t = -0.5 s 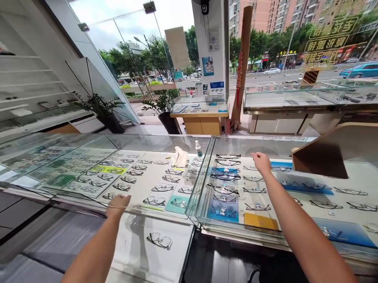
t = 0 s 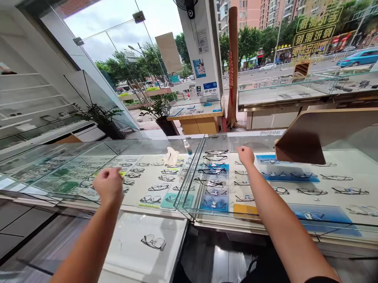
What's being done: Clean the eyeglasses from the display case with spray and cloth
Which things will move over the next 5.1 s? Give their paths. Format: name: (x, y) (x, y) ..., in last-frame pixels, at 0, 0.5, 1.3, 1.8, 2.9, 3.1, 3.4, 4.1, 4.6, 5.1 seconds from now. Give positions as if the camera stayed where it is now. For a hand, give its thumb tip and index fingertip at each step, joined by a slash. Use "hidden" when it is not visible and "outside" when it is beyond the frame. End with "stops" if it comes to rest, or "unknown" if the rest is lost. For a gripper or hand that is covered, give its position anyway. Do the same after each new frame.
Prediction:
dark round-framed eyeglasses: (216, 153) (216, 153) (218, 151) (214, 150) (121, 247) (133, 232) (136, 205) (148, 177) (153, 173) (153, 172)

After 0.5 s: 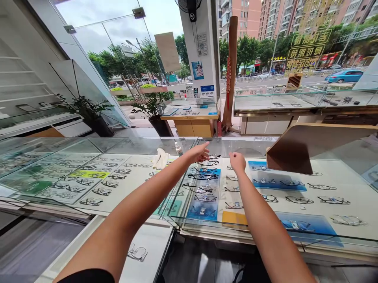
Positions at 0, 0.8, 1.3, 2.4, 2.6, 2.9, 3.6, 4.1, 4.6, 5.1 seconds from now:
dark round-framed eyeglasses: (211, 156) (210, 156) (207, 154) (92, 263) (109, 244) (117, 212) (135, 180) (141, 176) (141, 174) (141, 172)
left hand: (210, 140)/(211, 151) (210, 142)/(211, 150) (208, 140)/(209, 147) (99, 243)/(97, 250) (111, 235)/(110, 233) (124, 206)/(123, 210) (134, 175)/(133, 177) (139, 171)/(139, 173) unknown

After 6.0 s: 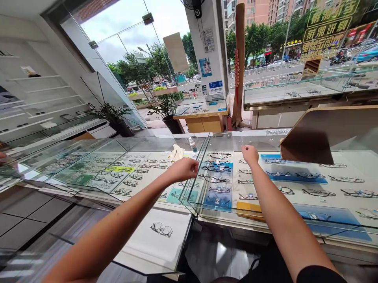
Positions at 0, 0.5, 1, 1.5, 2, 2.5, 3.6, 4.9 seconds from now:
black-framed eyeglasses: (219, 156) (219, 156) (221, 152) (217, 147) (215, 147) (212, 144) (211, 146) (203, 152)
left hand: (195, 176)/(195, 175) (222, 152)/(222, 152) (221, 151)/(221, 150) (213, 147)/(213, 145) (210, 149)/(212, 144) (200, 146)/(199, 140) (200, 147)/(197, 148) (200, 148)/(198, 152)
right hand: (243, 147)/(246, 153) (242, 147)/(245, 152) (238, 147)/(239, 151) (222, 149)/(222, 146) (218, 150)/(218, 151) (220, 148)/(222, 148) (220, 146)/(225, 147) (210, 159)/(205, 157)

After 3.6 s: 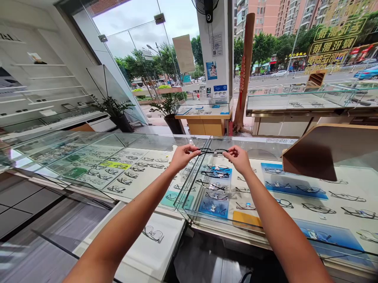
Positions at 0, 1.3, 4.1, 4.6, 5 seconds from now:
black-framed eyeglasses: (213, 152) (205, 157) hidden (152, 173) (152, 173)
right hand: (222, 152)/(227, 153) (211, 166)/(206, 163) unknown

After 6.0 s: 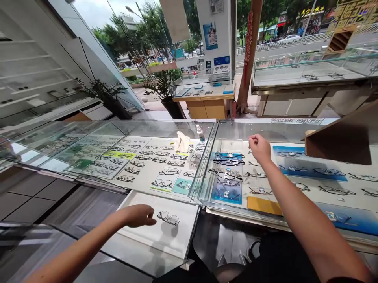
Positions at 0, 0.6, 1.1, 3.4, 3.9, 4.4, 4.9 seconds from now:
slim dark-framed eyeglasses: (229, 156) (229, 156) (233, 153) (152, 168) (153, 167) (153, 167) hidden
left hand: (154, 221)/(147, 222) (226, 153)/(226, 153) (227, 150)/(227, 151) (149, 169)/(153, 169) (143, 185)/(140, 185) (190, 195)/(181, 199) (227, 171)/(225, 171)

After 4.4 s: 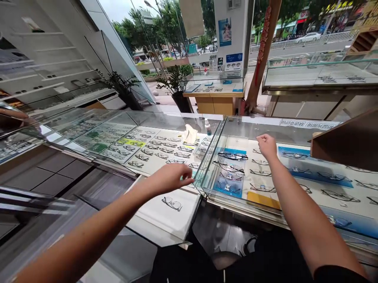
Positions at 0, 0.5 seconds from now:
left hand: (193, 180)/(185, 183) (229, 164)/(228, 163)

